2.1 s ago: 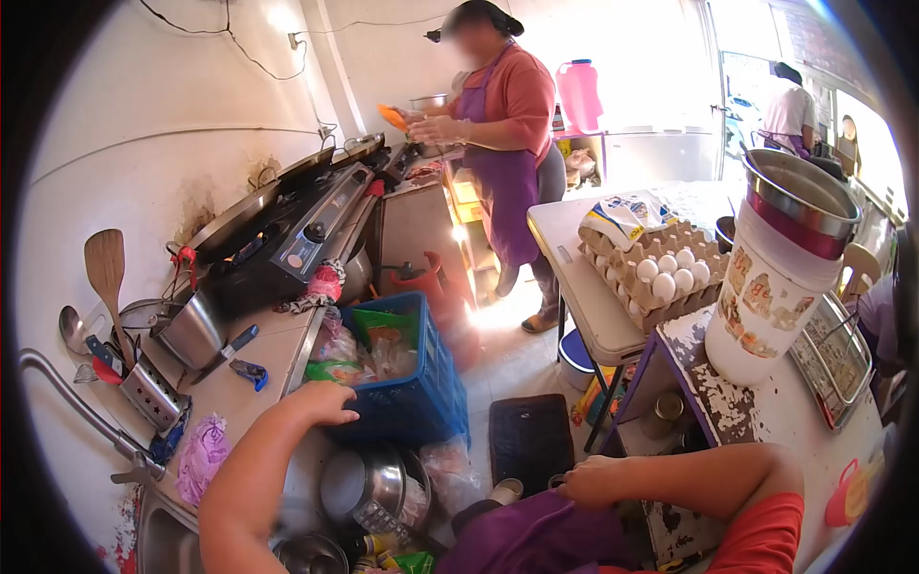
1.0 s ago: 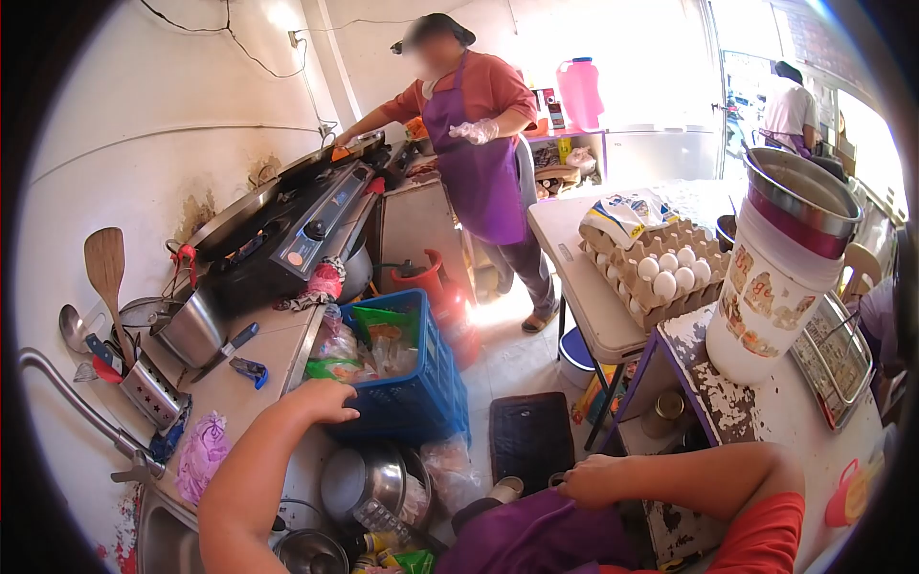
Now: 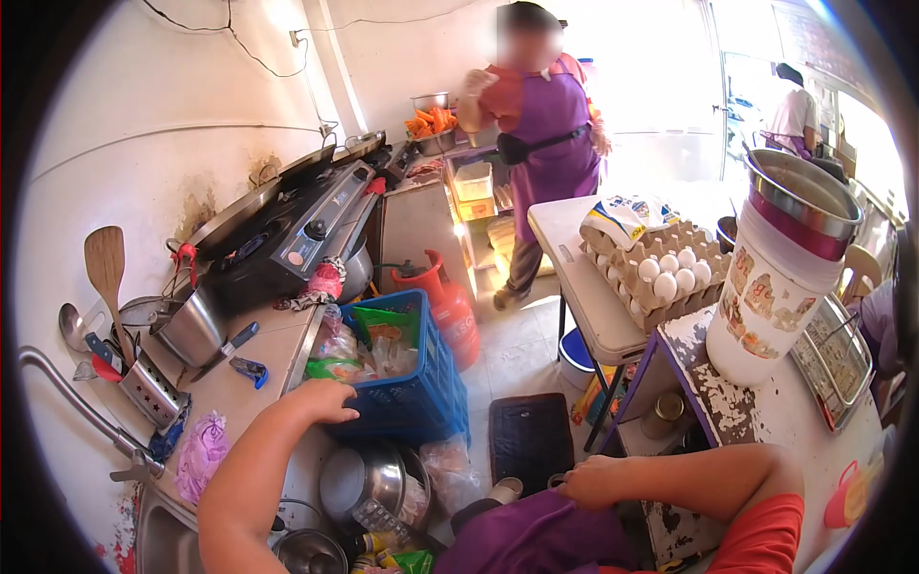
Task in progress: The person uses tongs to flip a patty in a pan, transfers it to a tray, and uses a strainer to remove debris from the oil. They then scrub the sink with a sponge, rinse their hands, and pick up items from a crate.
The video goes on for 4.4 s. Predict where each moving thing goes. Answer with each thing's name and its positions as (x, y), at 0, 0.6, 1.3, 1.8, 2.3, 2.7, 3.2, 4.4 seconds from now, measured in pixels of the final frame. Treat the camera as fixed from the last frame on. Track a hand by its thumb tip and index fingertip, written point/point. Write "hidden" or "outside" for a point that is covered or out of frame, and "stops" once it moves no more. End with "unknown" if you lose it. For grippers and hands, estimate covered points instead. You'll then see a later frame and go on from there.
left hand: (355, 418)/(352, 398) (353, 367)/(348, 344) (336, 360)/(326, 332) (335, 374)/(326, 346) (337, 378)/(327, 361) (339, 384)/(326, 364) stops

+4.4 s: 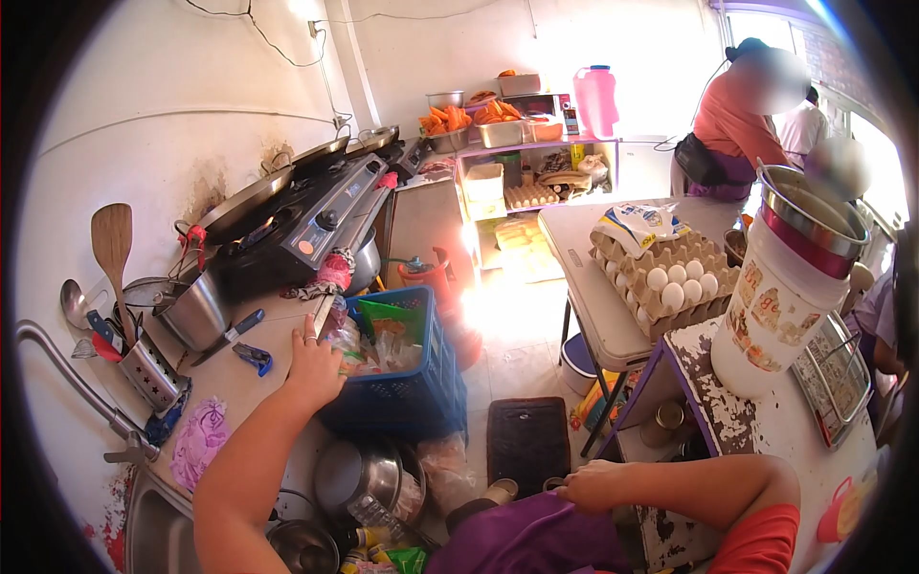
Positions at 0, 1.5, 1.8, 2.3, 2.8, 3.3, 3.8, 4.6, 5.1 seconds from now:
red-handled metal tongs: (192, 240) (192, 240) (192, 240) (181, 258) (186, 166) (251, 155) (257, 162) (240, 161) (234, 177)
orange fried patty: hidden (259, 204) (259, 204) (259, 204) (259, 204) (253, 198) (252, 196) (244, 181) (244, 181)

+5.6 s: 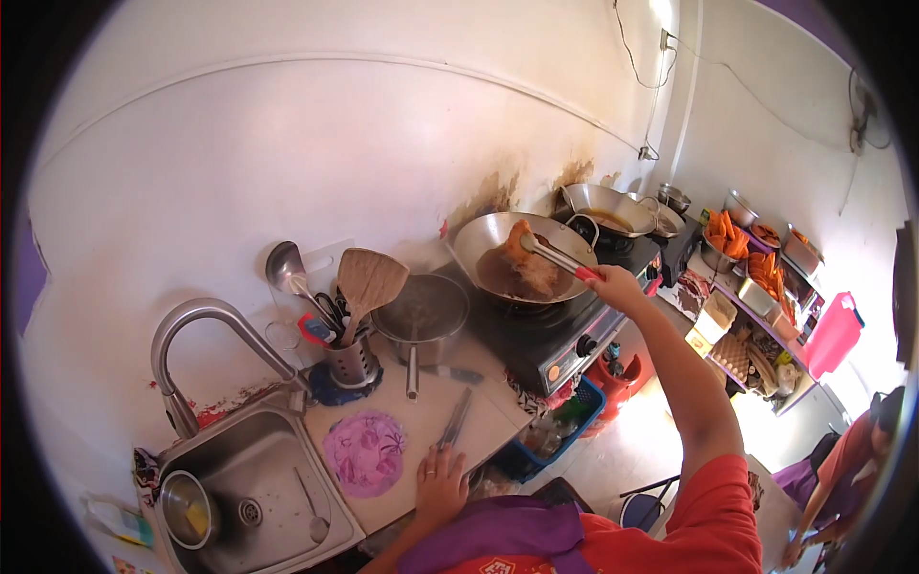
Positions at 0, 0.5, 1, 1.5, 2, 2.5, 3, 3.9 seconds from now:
red-handled metal tongs: (561, 258) (548, 259) (547, 260) (584, 273) (593, 268) (598, 263) (590, 285) (778, 530)
orange fried patty: (520, 244) (506, 244) (506, 242) (545, 238) (551, 228) (561, 219) (557, 246) (794, 421)
right hand: (586, 283)/(590, 275) (572, 282)/(577, 270) (576, 287)/(578, 270) (611, 308)/(616, 290) (616, 308)/(622, 289) (620, 307)/(614, 299) (610, 318)/(603, 319) outside/(748, 557)

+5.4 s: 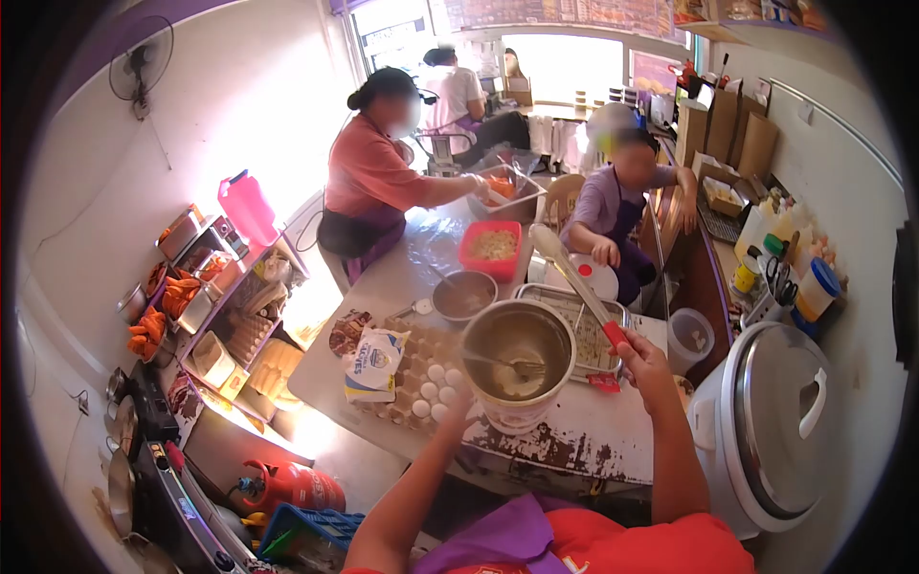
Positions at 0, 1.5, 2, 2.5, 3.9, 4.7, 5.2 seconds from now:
red-handled metal tongs: (583, 291) (358, 460) (189, 567) (147, 571) (150, 567) (150, 553) (154, 552)
white printed canister with steel bowl on top: (517, 366) (614, 427) hidden hidden hidden hidden hidden
left hand: (476, 409)/(471, 390) (439, 512)/(431, 503) outside outside (220, 559)/(203, 555) (221, 556)/(219, 557) (254, 544)/(239, 535)
right hand: (620, 343)/(616, 329) (409, 480)/(395, 464) (224, 563)/(208, 543) (143, 545)/(133, 553) (153, 537)/(145, 541) (162, 529)/(150, 523) (168, 529)/(156, 523)

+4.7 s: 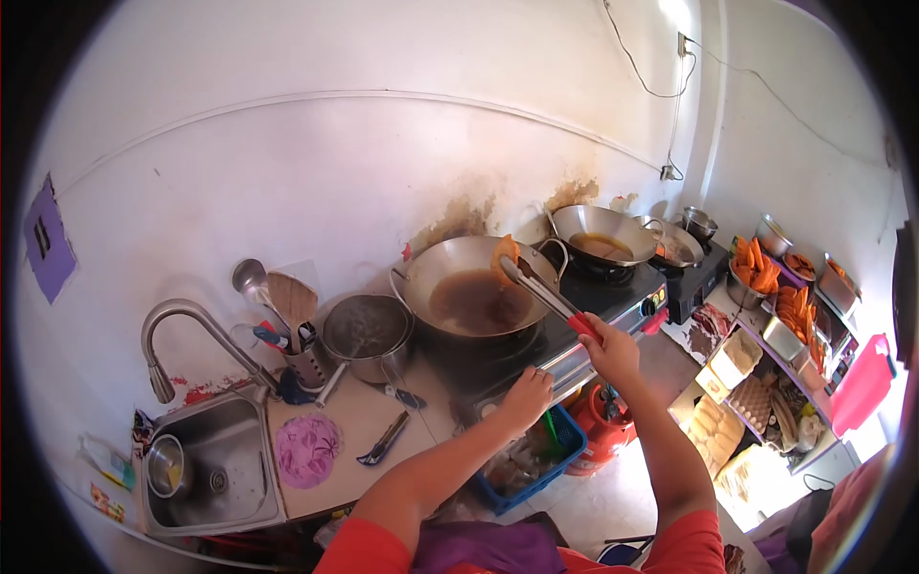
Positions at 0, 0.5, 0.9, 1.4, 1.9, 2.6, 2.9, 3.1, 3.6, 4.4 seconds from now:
red-handled metal tongs: (547, 297) (548, 303) (514, 300) (519, 297) (523, 293) (504, 303) (487, 297) (469, 300) (466, 317) (482, 310)
orange fried patty: (505, 261) (506, 265) (483, 297) (469, 293) (455, 289) (443, 291) (436, 289) (426, 290) (419, 299) (441, 281)
left hand: (543, 398)/(542, 392) (552, 462)/(566, 445) (501, 509)/(512, 492) (445, 506)/(450, 486) (422, 513)/(427, 495) (412, 517)/(416, 495) (407, 515)/(412, 492) (404, 516)/(408, 494) (403, 518)/(409, 496) (413, 516)/(421, 495)
right hand: (583, 337)/(589, 314) (584, 346)/(589, 322) (557, 322)/(547, 302) unknown

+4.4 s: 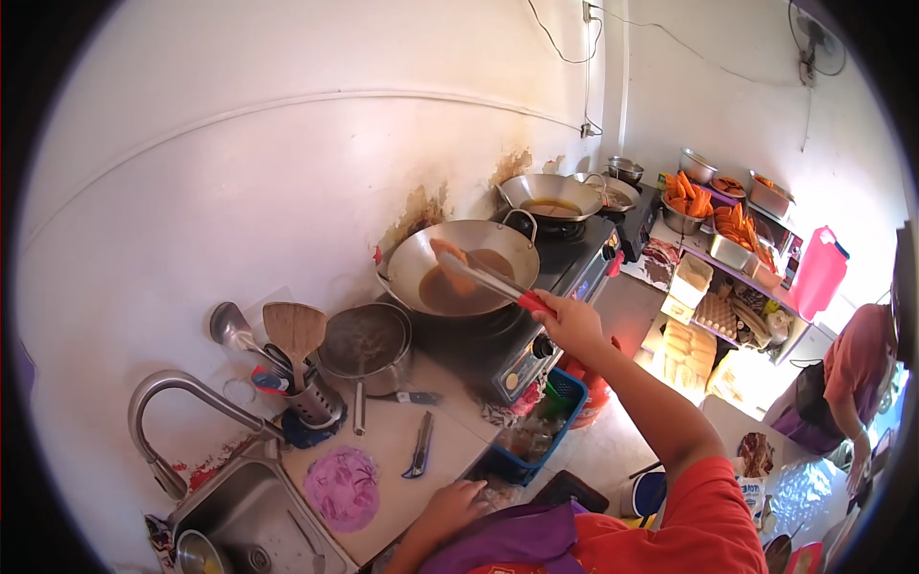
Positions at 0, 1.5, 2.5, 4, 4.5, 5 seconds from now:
red-handled metal tongs: (495, 283) (726, 564) outside (446, 352) (433, 340) (433, 340)
orange fried patty: (452, 265) (754, 509) hidden hidden hidden hidden
round mesh strainer: (362, 342) (362, 342) (362, 342) (353, 325) (361, 344) (383, 322)
left hand: (486, 506)/(482, 483) (499, 506)/(504, 492) (488, 496)/(495, 484) (411, 393)/(417, 379) (440, 417)/(439, 403) (517, 449)/(503, 421)
right hand: (538, 311)/(537, 289) outside outside (461, 364)/(464, 347) (434, 405)/(424, 383) (460, 382)/(452, 360)

